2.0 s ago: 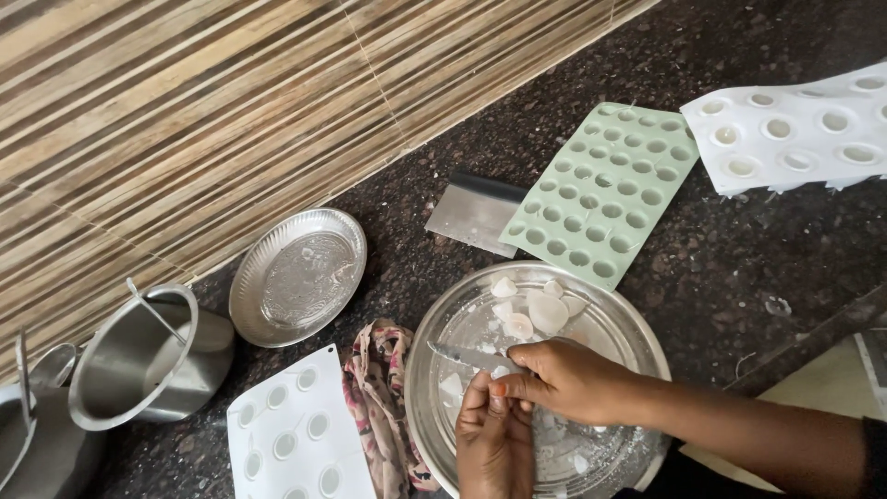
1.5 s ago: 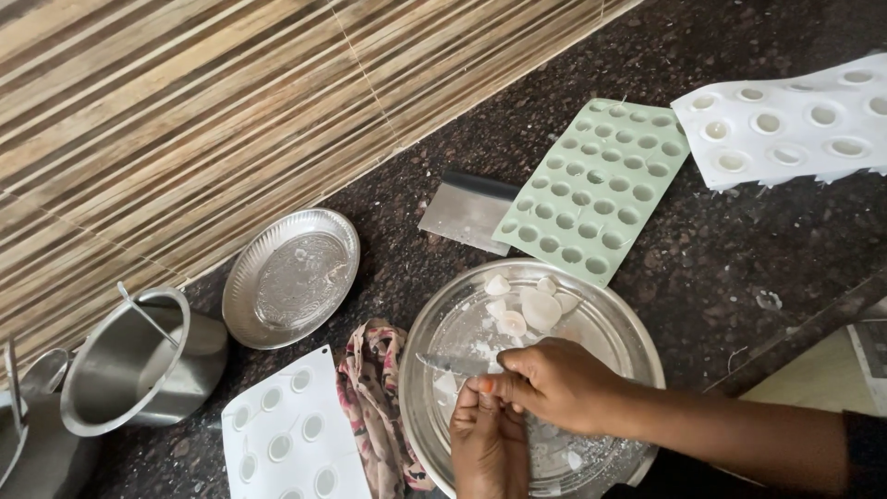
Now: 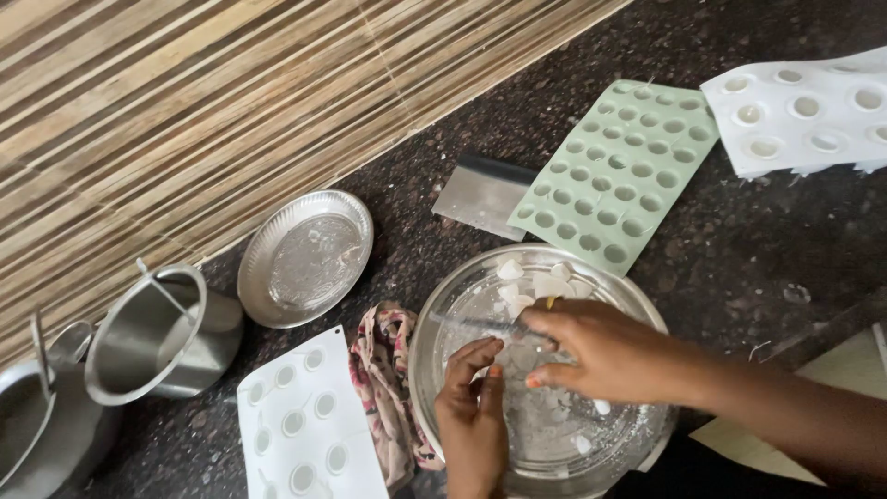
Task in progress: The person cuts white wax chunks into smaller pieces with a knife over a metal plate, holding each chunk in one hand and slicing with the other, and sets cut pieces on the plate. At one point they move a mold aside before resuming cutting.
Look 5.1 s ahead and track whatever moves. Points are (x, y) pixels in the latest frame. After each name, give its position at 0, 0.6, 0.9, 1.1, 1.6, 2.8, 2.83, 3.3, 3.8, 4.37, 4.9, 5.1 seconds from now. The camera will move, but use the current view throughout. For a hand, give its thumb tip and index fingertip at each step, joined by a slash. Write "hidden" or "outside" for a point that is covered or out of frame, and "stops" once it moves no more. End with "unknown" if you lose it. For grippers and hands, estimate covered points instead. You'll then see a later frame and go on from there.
small knife with dark handle: (499, 327) (569, 277) (597, 286) (596, 283) (574, 299) (509, 351) (509, 351) (522, 354) (529, 355) (520, 353) (523, 320) (522, 330)
left hand: (496, 367)/(497, 348) (507, 312)/(513, 269) (511, 316)/(509, 297) (501, 333)/(494, 317) (475, 344)/(467, 318) (512, 370)/(519, 366) (512, 371)/(520, 365) (519, 371)/(534, 362) (529, 372)/(543, 368) (531, 373)/(533, 347) (513, 363)/(512, 336) (506, 365)/(516, 342)
right hand: (526, 372)/(528, 329) (574, 323)/(588, 284) (607, 323)/(626, 294) (605, 322)/(622, 294) (580, 340)/(589, 314) (532, 383)/(547, 364) (533, 384)/(549, 369) (538, 387)/(568, 380) (541, 384)/(561, 395) (539, 378)/(553, 398) (536, 381)/(549, 343) (532, 391)/(551, 356)

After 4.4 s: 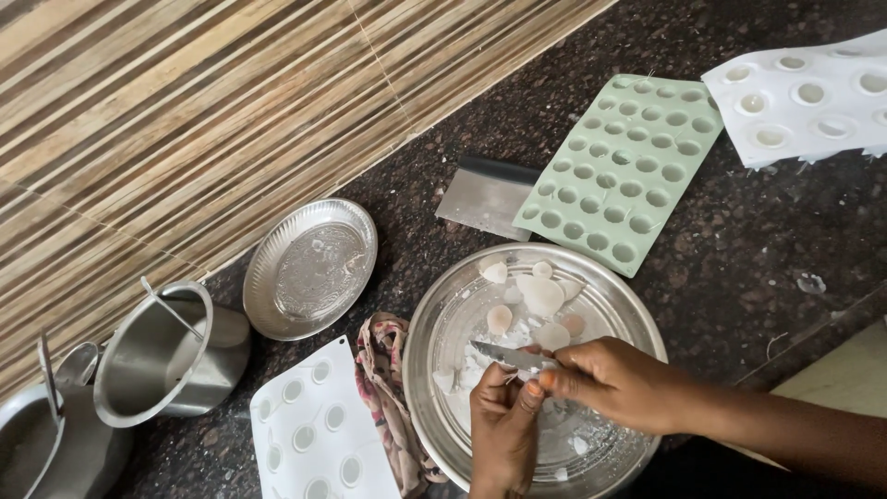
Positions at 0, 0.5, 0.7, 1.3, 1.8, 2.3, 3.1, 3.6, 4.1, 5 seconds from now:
small knife with dark handle: (527, 359) (529, 326) (527, 337) (538, 314) (559, 290) (522, 315) (531, 310) (507, 352) (502, 351) (514, 330)
small white wax chunk: (528, 373) (523, 364) (517, 367) (480, 365) (481, 360) (498, 352) (490, 392) (514, 395) (509, 384) (504, 369)
left hand: (538, 380)/(540, 353) (519, 370)/(519, 342) (513, 372)/(522, 348) (473, 370)/(486, 350) (478, 363)/(470, 343) (490, 360)/(484, 327) (512, 372)/(508, 363) (528, 384)/(526, 371) (516, 380)/(514, 372) (515, 375)/(500, 342)
right hand: (547, 384)/(562, 404) (543, 388)/(556, 348) (539, 398)/(558, 362) (560, 350)/(570, 358) (568, 335)/(570, 311) (538, 370)/(535, 351) (542, 362)/(551, 353) (530, 386)/(561, 375) (518, 373)/(545, 385) (537, 368)/(553, 348)

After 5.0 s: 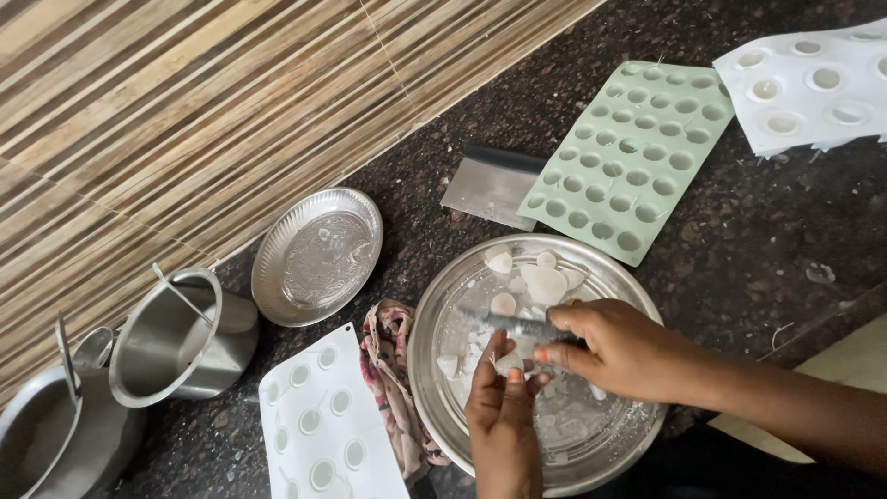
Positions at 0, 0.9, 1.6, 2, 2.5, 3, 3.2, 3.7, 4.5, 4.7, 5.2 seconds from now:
small knife with dark handle: (518, 326) (511, 349) (509, 349) (508, 358) (511, 346) (504, 338) (507, 334) (509, 346) (506, 341) (504, 347) (510, 351)
small white wax chunk: (509, 365) (525, 376) (523, 376) (521, 378) (522, 371) (518, 367) (521, 360) (520, 369) stops
left hand: (520, 371)/(505, 338) (527, 390)/(513, 369) (521, 388)/(515, 359) (526, 388)/(521, 369) (526, 376)/(511, 361) (502, 371)/(510, 355) (509, 372)/(510, 351) (524, 377)/(532, 357) (509, 382)/(517, 360) (509, 376)/(515, 362) (514, 376)/(523, 370)
right hand: (542, 364)/(558, 343) (533, 393)/(542, 396) (532, 401)/(546, 388) (532, 387)/(547, 400) (531, 359)/(546, 383) (526, 397)/(547, 372) (531, 378)/(548, 371) (534, 379)/(548, 396) (528, 390)/(544, 388) (525, 385)/(550, 381) (528, 388)/(541, 393)

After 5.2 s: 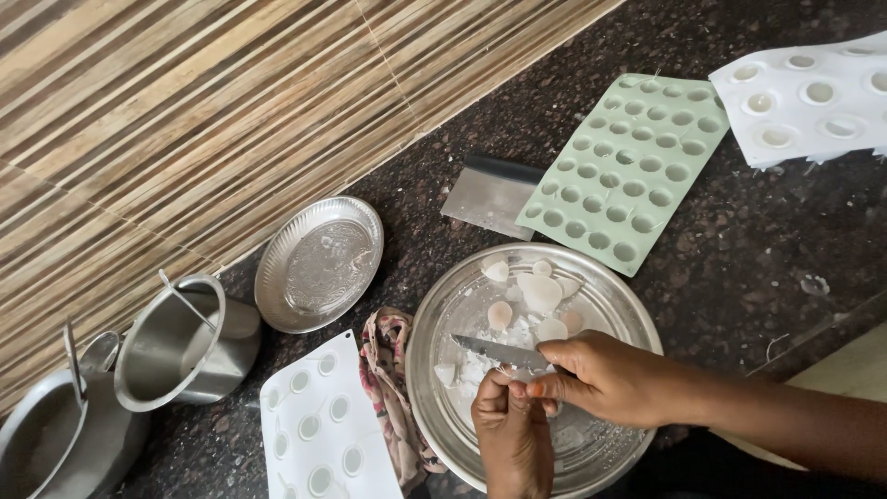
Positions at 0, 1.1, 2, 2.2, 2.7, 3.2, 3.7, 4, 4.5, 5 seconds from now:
small knife with dark handle: (511, 355) (502, 327) (507, 334) (504, 345) (493, 353) (492, 324) (489, 334) (487, 338) (481, 337) (499, 314)
small white wax chunk: (523, 376) (523, 362) (527, 374) (521, 374) (504, 364) (505, 353) (496, 355) (489, 356) (479, 357) (490, 349)
left hand: (515, 381)/(524, 375) (503, 365)/(512, 354) (510, 380)/(531, 357) (509, 380)/(528, 357) (497, 365)/(525, 351) (493, 357)/(515, 341) (488, 358)/(511, 357) (483, 362)/(511, 362) (479, 363)/(483, 348) (485, 356)/(485, 338)
right hand: (529, 392)/(542, 397) (521, 386)/(547, 375) (531, 395)/(540, 371) (526, 391)/(537, 383) (509, 381)/(511, 381) (506, 367)/(530, 360) (499, 366)/(528, 367) (494, 366)/(533, 378) (491, 359)/(516, 387) (522, 307)/(539, 348)

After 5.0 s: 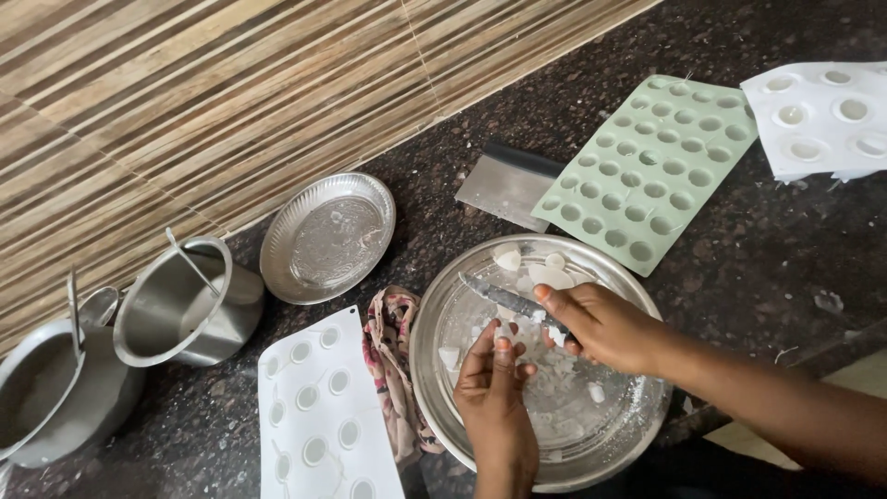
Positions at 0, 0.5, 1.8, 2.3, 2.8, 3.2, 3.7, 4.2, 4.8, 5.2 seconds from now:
small knife with dark handle: (516, 302) (517, 310) (517, 337) (515, 337) (507, 346) (512, 326) (514, 323) (512, 330) (515, 323) (513, 336)
small white wax chunk: (503, 337) (514, 340) (517, 359) (519, 363) (509, 358) (523, 364) stops
left hand: (499, 343)/(498, 326) (512, 351)/(507, 326) (518, 365)/(507, 351) (511, 368)/(506, 358) (506, 361)/(499, 357) (513, 369)/(513, 348) (522, 365)/(522, 342) (519, 367)/(518, 347) (514, 365)/(515, 340) (522, 373)/(522, 359)
right hand: (540, 297)/(552, 340) (532, 349)/(542, 318) (526, 368)/(549, 378) (526, 380)/(564, 381) (519, 370)/(519, 374) (527, 395)/(529, 362) (532, 370)/(530, 366) (530, 373)/(522, 383) (529, 373)/(536, 369) (532, 373)/(538, 388)

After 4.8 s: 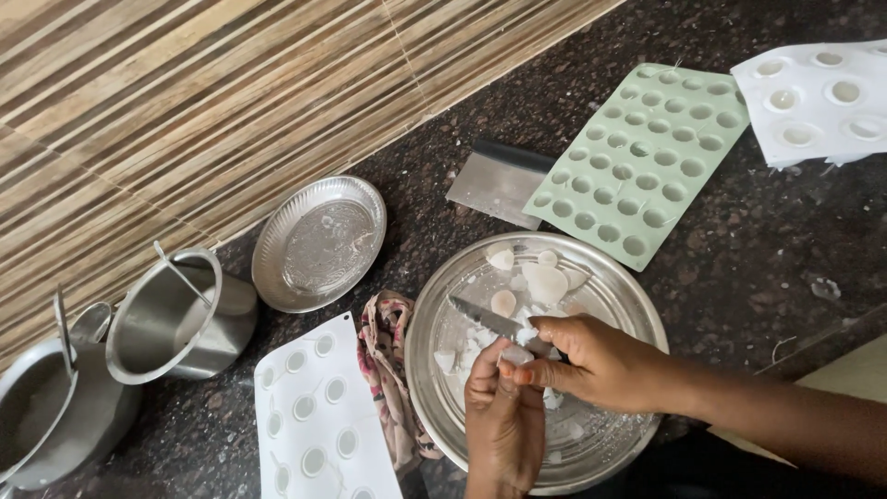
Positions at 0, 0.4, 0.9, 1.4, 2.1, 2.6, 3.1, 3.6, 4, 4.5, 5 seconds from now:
small knife with dark handle: (504, 326) (503, 339) (504, 335) (503, 331) (507, 333) (504, 341) (505, 323) (502, 335) (499, 337) (494, 344) (492, 352)
left hand: (505, 367)/(506, 342) (513, 376)/(513, 361) (511, 361)/(505, 352) (498, 363)/(507, 347) (518, 362)/(520, 347) (515, 363)/(515, 352) (495, 362)/(503, 342) (510, 372)/(517, 352) (502, 366)/(514, 349) (491, 362)/(517, 364) (492, 361)/(519, 364)
right hand: (519, 376)/(528, 370) (523, 375)/(531, 389) (521, 354)/(535, 381) (522, 384)/(536, 373) (518, 370)/(531, 373) (518, 368)/(515, 381) (512, 386)/(508, 359) (521, 385)/(536, 371) (512, 374)/(540, 374) (505, 368)/(537, 378) (504, 371)/(535, 371)

